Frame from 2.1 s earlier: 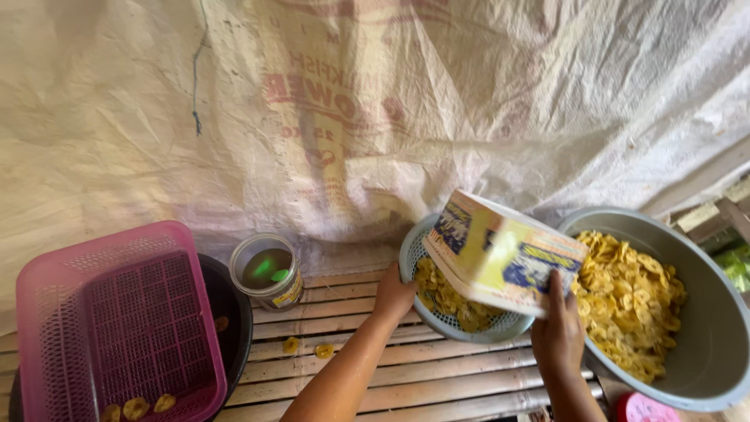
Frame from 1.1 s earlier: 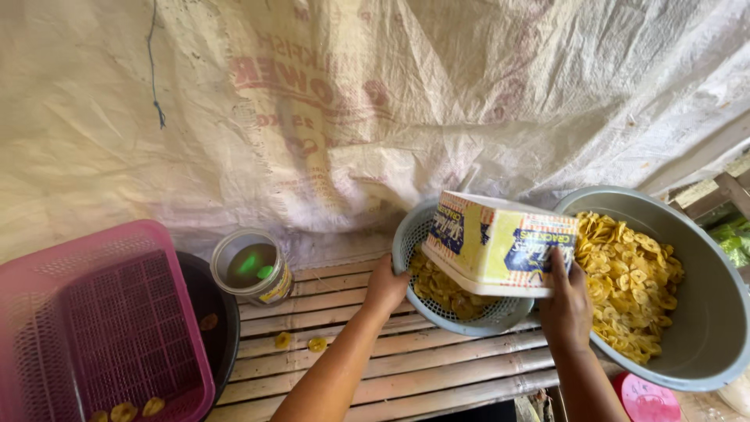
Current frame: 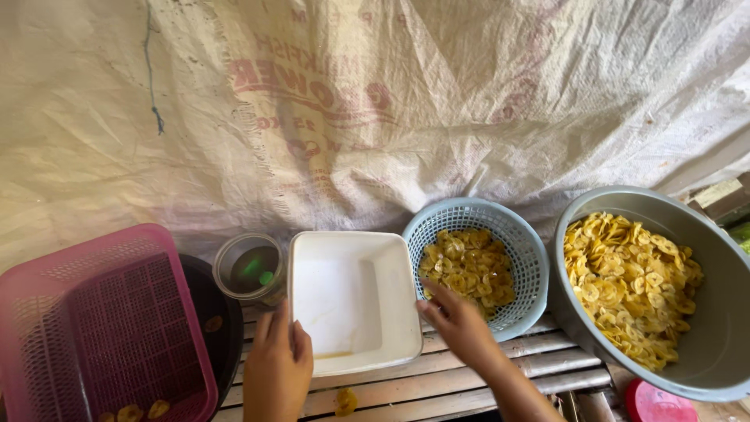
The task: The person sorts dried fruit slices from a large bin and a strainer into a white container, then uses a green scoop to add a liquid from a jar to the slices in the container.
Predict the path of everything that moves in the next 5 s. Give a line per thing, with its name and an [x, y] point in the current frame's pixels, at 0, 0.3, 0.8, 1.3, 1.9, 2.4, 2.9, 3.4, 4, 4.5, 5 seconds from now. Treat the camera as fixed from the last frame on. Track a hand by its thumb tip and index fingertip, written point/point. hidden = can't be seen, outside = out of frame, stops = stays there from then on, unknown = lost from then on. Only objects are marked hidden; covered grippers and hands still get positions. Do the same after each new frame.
white square plastic cracker tub: [353, 301] [352, 278] [350, 275] [354, 262] stops
handful of yellow banana chips: hidden hidden hidden hidden [599, 261] [621, 283] [600, 213] [342, 277] [355, 274] stops
left hand: [298, 325]/[285, 298] [305, 306]/[291, 282] [302, 301]/[287, 281] [302, 298]/[288, 277] [306, 287]/[296, 271] stops
right hand: [420, 305]/[423, 283] [592, 242]/[609, 231] [592, 257]/[632, 245] [574, 264]/[610, 244] [576, 275]/[605, 243] [609, 264]/[616, 259] [601, 203]/[591, 189] [341, 256]/[340, 229] [588, 208]/[585, 200] [561, 259]/[585, 234] [557, 276]/[585, 249]

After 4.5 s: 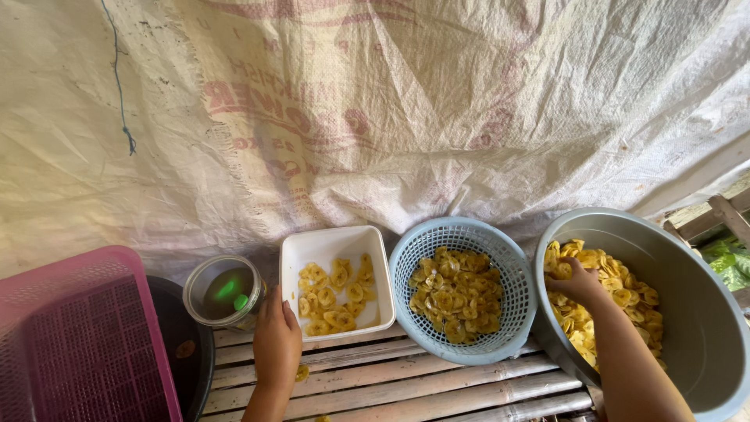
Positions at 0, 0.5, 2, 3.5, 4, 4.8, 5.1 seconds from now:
green plastic scoop: [233, 294] [233, 294] [233, 294] [260, 287] [261, 286] [345, 241] [360, 253]
clear plastic jar of syrup: [226, 294] [226, 294] [226, 294] [245, 291] [246, 290] [246, 287] [246, 284]
handful of yellow banana chips: hidden [563, 285] [332, 274] hidden hidden hidden hidden
left hand: [286, 304]/[276, 286] [286, 302]/[277, 285] [272, 315]/[264, 299] [219, 266]/[220, 263] [215, 270]/[218, 264] [208, 262]/[212, 257] [205, 258]/[208, 253]
right hand: [543, 279]/[566, 254] [539, 295]/[566, 269] [333, 275]/[338, 239] [274, 287]/[269, 279] [286, 279]/[284, 279] [389, 248]/[383, 246] [391, 266]/[387, 256]

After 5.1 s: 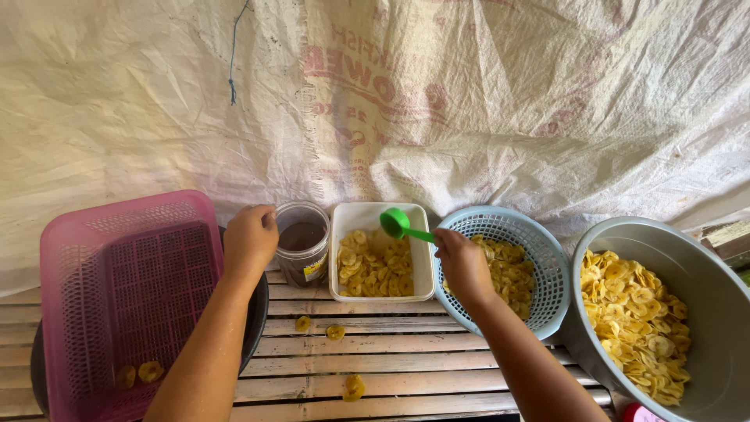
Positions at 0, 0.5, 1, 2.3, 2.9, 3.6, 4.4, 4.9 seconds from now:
green plastic scoop: [407, 229] [325, 219] [302, 243] [367, 220] [277, 208] stops
clear plastic jar of syrup: [301, 243] [301, 246] [299, 246] [302, 247] [281, 230] [276, 224] stops
left hand: [271, 213]/[273, 209] [277, 218]/[275, 215] [275, 221]/[275, 219] [277, 220]/[274, 214] [246, 204]/[244, 203] [341, 263]/[329, 249] [334, 257]/[325, 240] [327, 260]/[320, 243]
right hand: [439, 242]/[435, 233] [370, 220]/[367, 211] [320, 228]/[318, 227] [409, 218]/[405, 214] [344, 218]/[344, 192] [423, 278]/[436, 253] [442, 266]/[452, 231] [438, 274]/[443, 236]

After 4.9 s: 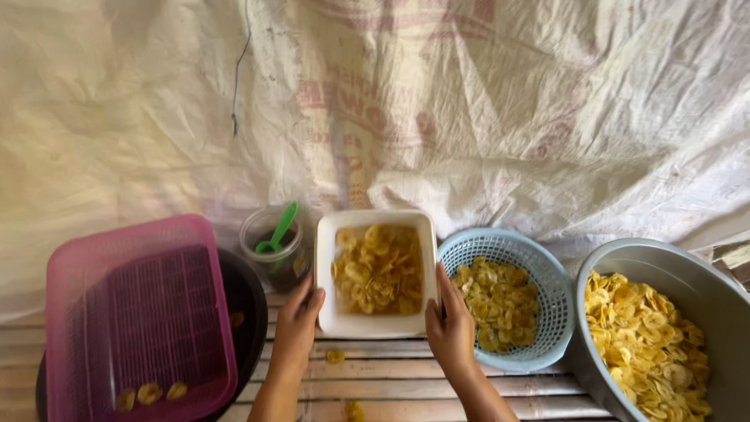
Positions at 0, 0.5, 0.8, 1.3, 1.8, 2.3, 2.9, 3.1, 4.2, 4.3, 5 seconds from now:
left hand: [324, 283]/[318, 266] [322, 279]/[316, 262] [322, 288]/[321, 272] [324, 294]/[323, 276] [326, 292]/[324, 274] [328, 299]/[327, 281] [324, 279]/[320, 260] [325, 295]/[323, 275] [321, 288]/[322, 271] [323, 302]/[323, 284] [324, 302]/[323, 284]
right hand: [434, 297]/[438, 259] [434, 298]/[437, 259] [431, 307]/[436, 270] [433, 311]/[436, 274] [433, 310]/[435, 272] [435, 315]/[436, 278] [433, 290]/[438, 254] [434, 301]/[437, 263] [431, 306]/[435, 272] [431, 300]/[433, 268] [431, 308]/[432, 273]

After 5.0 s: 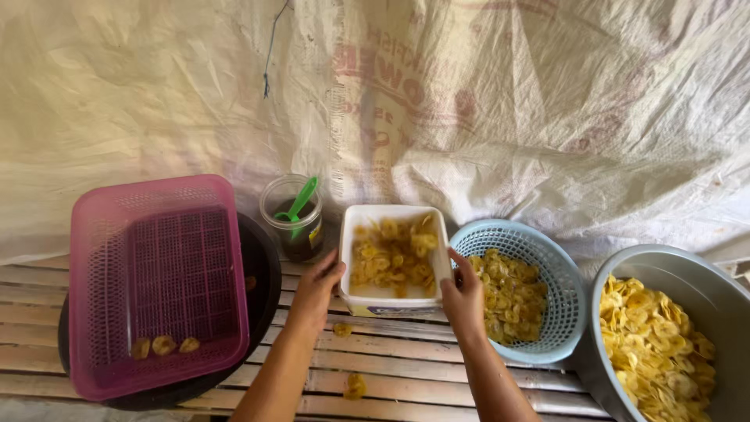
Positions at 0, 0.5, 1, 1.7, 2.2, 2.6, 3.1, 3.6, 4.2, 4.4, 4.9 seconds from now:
white square plastic cracker tub: [393, 259] [393, 266] [395, 261] [396, 247] [394, 246] [396, 250] [397, 245] [397, 246] [394, 252] [396, 246] [398, 241]
left hand: [341, 275]/[340, 257] [343, 281]/[340, 264] [341, 278]/[340, 261] [342, 265]/[342, 248] [342, 263]/[342, 242] [339, 264]/[337, 244] [340, 257]/[338, 238] [339, 258]/[339, 238] [342, 262]/[345, 244] [339, 254]/[338, 233] [339, 251]/[337, 230]
right hand: [446, 291]/[450, 256] [447, 295]/[452, 261] [448, 292]/[451, 258] [451, 292]/[458, 258] [450, 292]/[458, 256] [450, 278]/[458, 242] [452, 274]/[459, 239] [451, 278]/[459, 243] [448, 292]/[456, 257] [450, 279]/[458, 243] [450, 272]/[458, 238]

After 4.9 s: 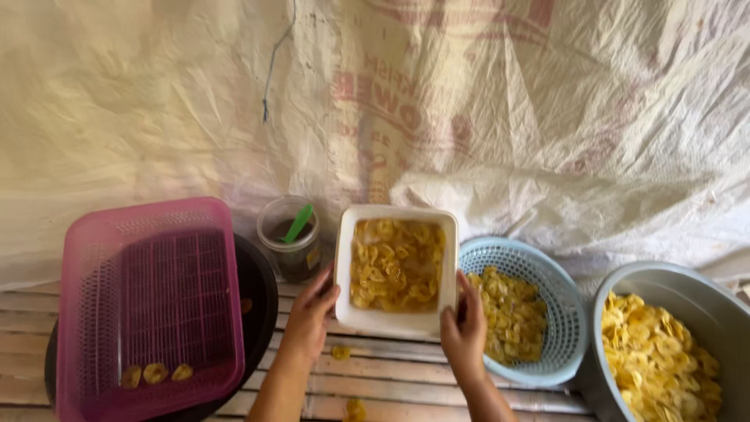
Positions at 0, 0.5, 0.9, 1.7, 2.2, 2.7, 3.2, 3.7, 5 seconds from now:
left hand: [337, 280]/[335, 258] [340, 285]/[339, 262] [341, 302]/[341, 280] [338, 297]/[338, 276] [341, 293]/[340, 269] [340, 294]/[339, 271] [339, 293]/[337, 269] [339, 295]/[338, 273] [337, 281]/[335, 258]

